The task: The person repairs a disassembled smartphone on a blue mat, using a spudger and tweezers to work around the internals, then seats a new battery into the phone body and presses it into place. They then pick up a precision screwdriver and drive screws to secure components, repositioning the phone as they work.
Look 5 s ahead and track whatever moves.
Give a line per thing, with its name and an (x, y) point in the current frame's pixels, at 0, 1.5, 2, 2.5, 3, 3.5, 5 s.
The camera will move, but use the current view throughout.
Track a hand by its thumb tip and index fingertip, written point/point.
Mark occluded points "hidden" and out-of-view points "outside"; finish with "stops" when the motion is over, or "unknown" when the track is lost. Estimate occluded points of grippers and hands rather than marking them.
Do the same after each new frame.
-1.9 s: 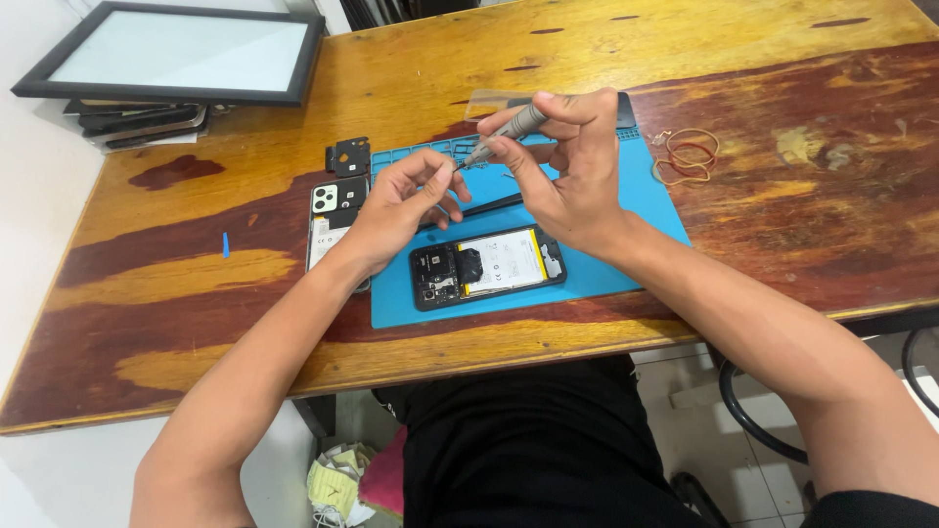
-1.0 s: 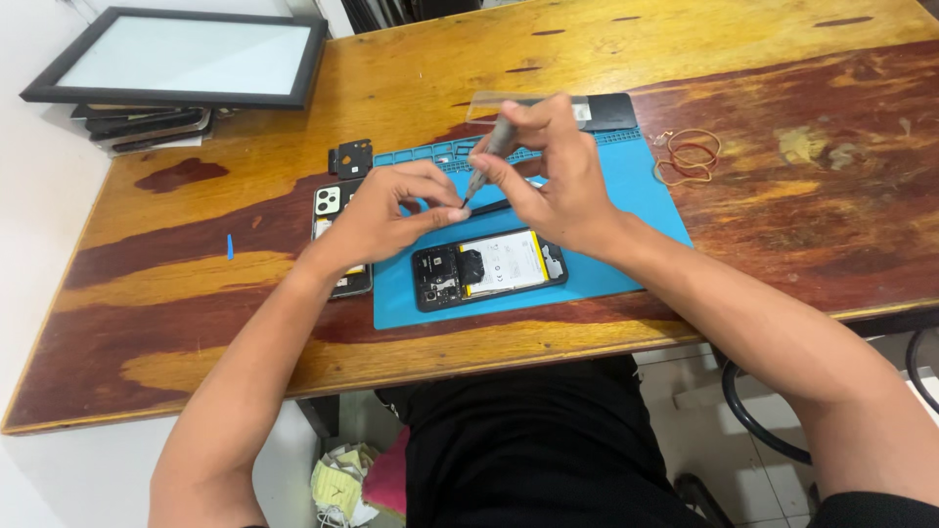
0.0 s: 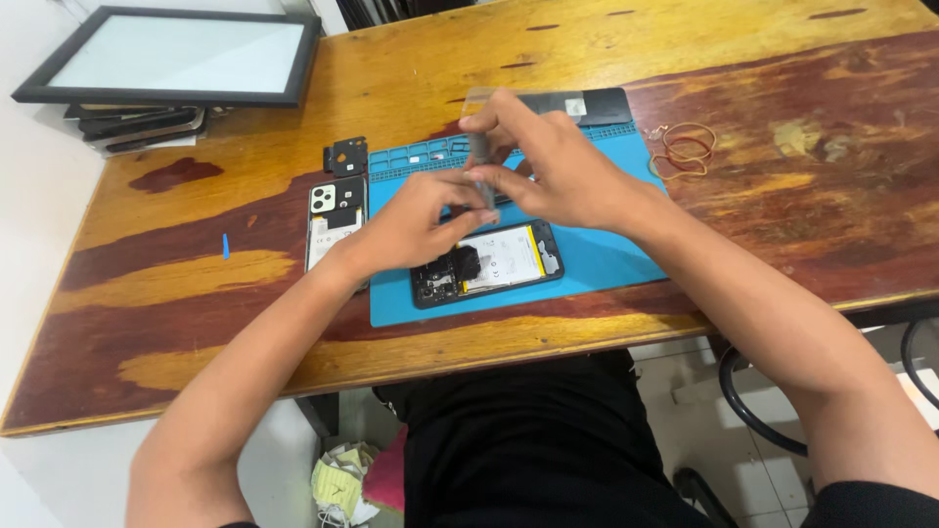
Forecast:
gray precision screwdriver: (481, 164) (529, 165) (530, 167) (531, 182) (536, 178) (547, 175) (509, 128)
left hand: (491, 221)/(492, 213) (533, 217)/(530, 212) (534, 219)/(533, 215) (502, 190)/(501, 182) (441, 161)/(449, 157) (448, 168)/(443, 163) (442, 127)/(452, 150)
right hand: (480, 174)/(474, 122) (519, 163)/(527, 126) (524, 165)/(533, 130) (523, 179)/(521, 150) (537, 183)/(535, 152) (531, 174)/(551, 139) (501, 139)/(504, 117)

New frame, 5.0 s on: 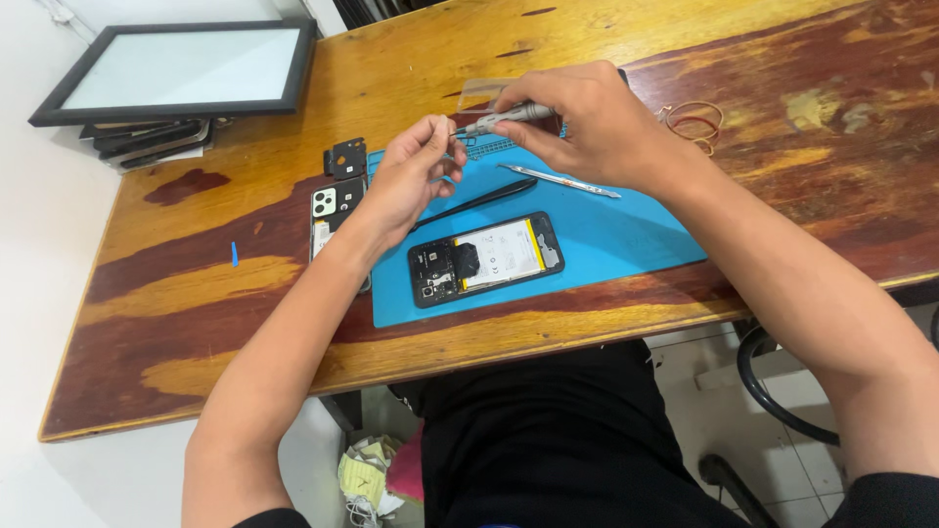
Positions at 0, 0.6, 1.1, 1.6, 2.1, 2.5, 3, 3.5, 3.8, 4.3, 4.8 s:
gray precision screwdriver: (506, 119) (580, 174) (590, 210) (578, 225) (573, 225) (570, 224) (541, 116) (506, 134) (502, 136) (502, 138) (513, 148)
left hand: (442, 122)/(454, 144) (530, 224)/(530, 222) (540, 274)/(561, 267) (476, 189)/(502, 180) (452, 158)/(463, 146) (457, 165)/(455, 160) (446, 133)/(445, 141) (439, 129)/(451, 148) (435, 128)/(445, 147) (437, 128)/(448, 150) (453, 146)/(449, 164)
right hand: (499, 131)/(501, 109) (577, 197)/(581, 175) (583, 238)/(582, 212) (567, 260)/(595, 206) (569, 257)/(610, 235) (578, 248)/(569, 231) (529, 134)/(524, 115) (502, 149)/(498, 124) (499, 151)/(497, 125) (499, 154)/(499, 127) (500, 164)/(499, 143)

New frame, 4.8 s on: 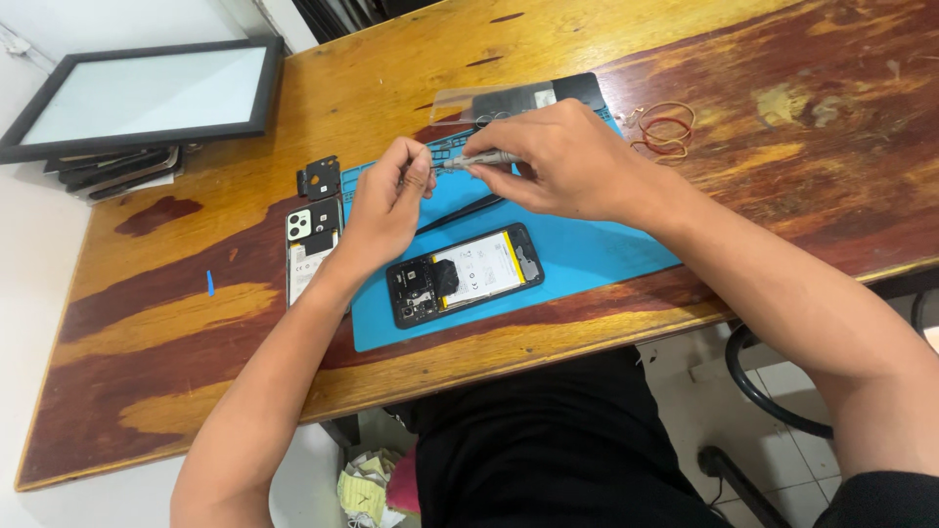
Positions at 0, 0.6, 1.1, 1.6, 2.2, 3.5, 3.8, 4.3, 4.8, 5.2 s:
gray precision screwdriver: (489, 158) (491, 153) (494, 142) (493, 128) (473, 152) (476, 149) (513, 151) (539, 185) (536, 189) (533, 190)
left hand: (429, 158)/(427, 176) (433, 168)/(427, 185) (431, 168)/(436, 180) (417, 153)/(423, 168) (406, 141)/(414, 158) (409, 146)/(414, 163) (461, 199)/(458, 191) (516, 285)/(520, 244) stops
right hand: (476, 175)/(474, 154) (483, 169)/(478, 149) (479, 156)/(477, 135) (484, 141)/(480, 119) (464, 170)/(462, 145) (465, 165)/(464, 137) (498, 173)/(503, 156) (549, 205)/(534, 188) (545, 211)/(529, 191) (542, 216)/(529, 194)

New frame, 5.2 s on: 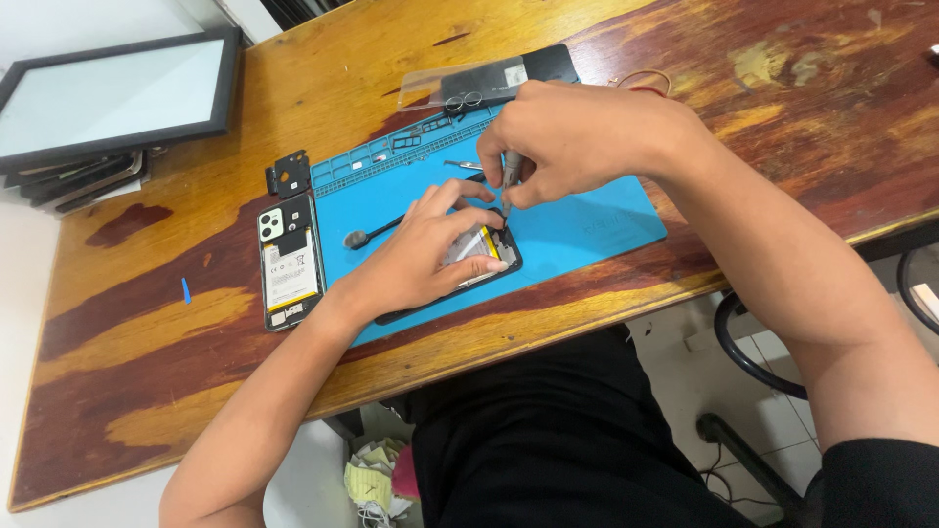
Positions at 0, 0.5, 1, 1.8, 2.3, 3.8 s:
gray precision screwdriver: (511, 172) (505, 186) (523, 182) (523, 185) (515, 194) hidden
left hand: (497, 272)/(502, 230) (418, 172)/(423, 155) (409, 166)/(410, 156) (405, 157)/(396, 155) (410, 160)/(396, 164) (454, 169)/(445, 176)
right hand: (522, 198)/(507, 176) (501, 216)/(480, 170) (515, 213)/(541, 179) (516, 222)/(517, 170) (513, 223)/(541, 191) (524, 208)/(524, 172)

